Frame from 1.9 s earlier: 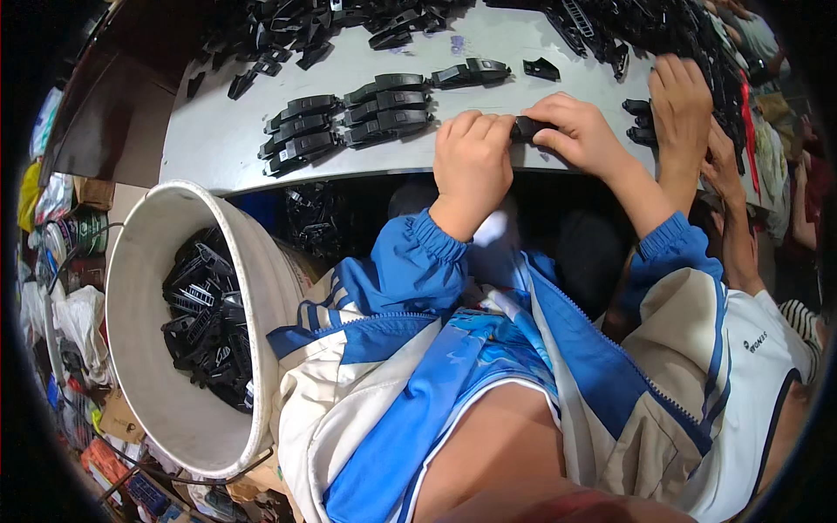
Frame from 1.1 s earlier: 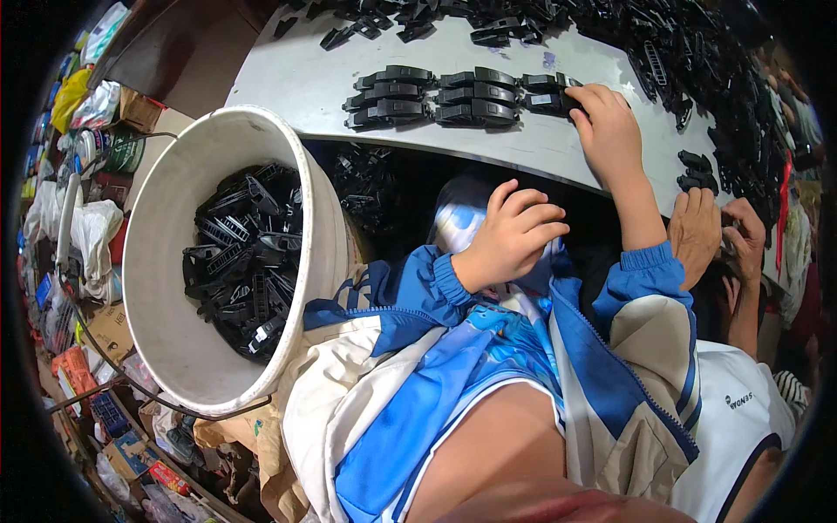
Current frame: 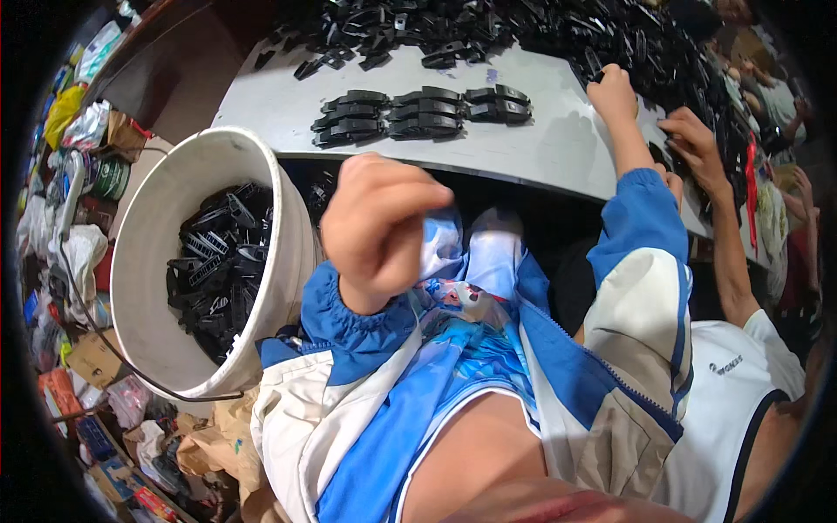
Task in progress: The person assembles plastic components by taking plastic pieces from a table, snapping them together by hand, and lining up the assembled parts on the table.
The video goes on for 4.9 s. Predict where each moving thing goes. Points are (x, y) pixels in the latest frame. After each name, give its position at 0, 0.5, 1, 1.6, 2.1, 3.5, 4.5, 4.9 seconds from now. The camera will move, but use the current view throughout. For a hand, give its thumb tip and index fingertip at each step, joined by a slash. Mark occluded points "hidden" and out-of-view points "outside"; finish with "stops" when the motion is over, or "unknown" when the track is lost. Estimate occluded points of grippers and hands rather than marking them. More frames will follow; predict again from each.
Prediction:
black plastic clip assembly: (497, 112) (497, 112) (497, 112) (497, 112) (497, 112) (511, 137) hidden hidden
black plastic clip assembly: (497, 95) (497, 95) (497, 95) (497, 95) (497, 95) (517, 121) hidden hidden
small black plastic cap: (578, 127) (595, 148) (605, 157) (590, 153) (563, 156) hidden hidden hidden
long black plastic clip piece: (595, 65) (565, 145) (577, 163) (551, 158) (543, 158) hidden hidden hidden
left hand: (419, 213)/(438, 192) (547, 145)/(551, 116) (556, 162)/(555, 144) (528, 163)/(531, 149) (532, 159)/(534, 145) (407, 242)/(418, 226) (476, 285)/(479, 246) (444, 284)/(445, 247)
right hand: (599, 87)/(608, 75) (594, 161)/(596, 143) (602, 156)/(599, 148) (585, 163)/(580, 137) (563, 172)/(558, 151) (522, 150)/(504, 109) (282, 184)/(209, 65) (443, 144)/(419, 90)

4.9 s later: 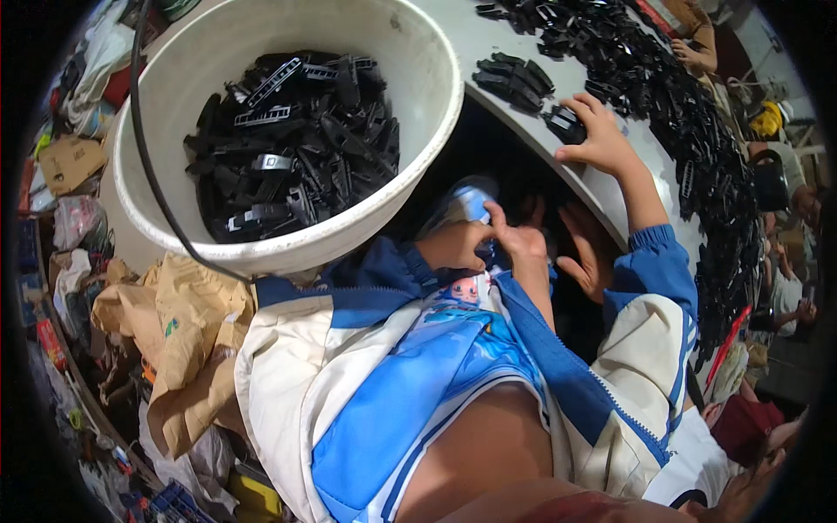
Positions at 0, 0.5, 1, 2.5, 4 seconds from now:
group of three black plastic clips: (566, 123) (635, 69) hidden hidden hidden
left hand: (481, 270)/(498, 239) (474, 263)/(494, 243) (469, 272)/(485, 247) (540, 172)/(554, 165) (569, 48)/(562, 34)
right hand: (560, 157)/(566, 102) (618, 88)/(629, 34) (532, 83)/(546, 3) (628, 136)/(636, 115) (657, 154)/(664, 144)

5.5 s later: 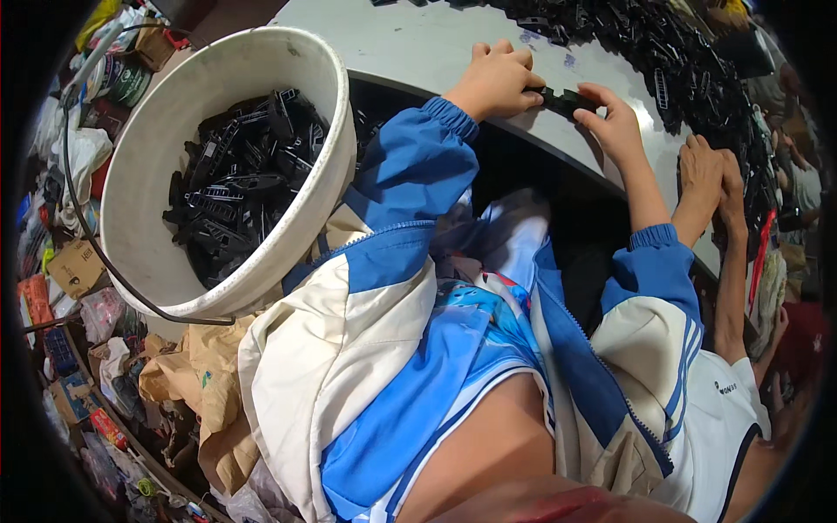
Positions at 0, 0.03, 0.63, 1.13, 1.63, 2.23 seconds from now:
long black plastic clip piece: (560, 101) (561, 101) (560, 97) (553, 95) (454, 36) (462, 38)
left hand: (535, 101)/(538, 87) (535, 101)/(538, 87) (532, 99)/(535, 85) (538, 101)/(542, 90) (429, 119)/(410, 83) (596, 155)/(604, 98)
right hand: (579, 115)/(578, 90) (581, 116)/(578, 91) (582, 112)/(581, 90) (571, 108)/(568, 88) (474, 47)/(475, 20) (607, 135)/(609, 121)

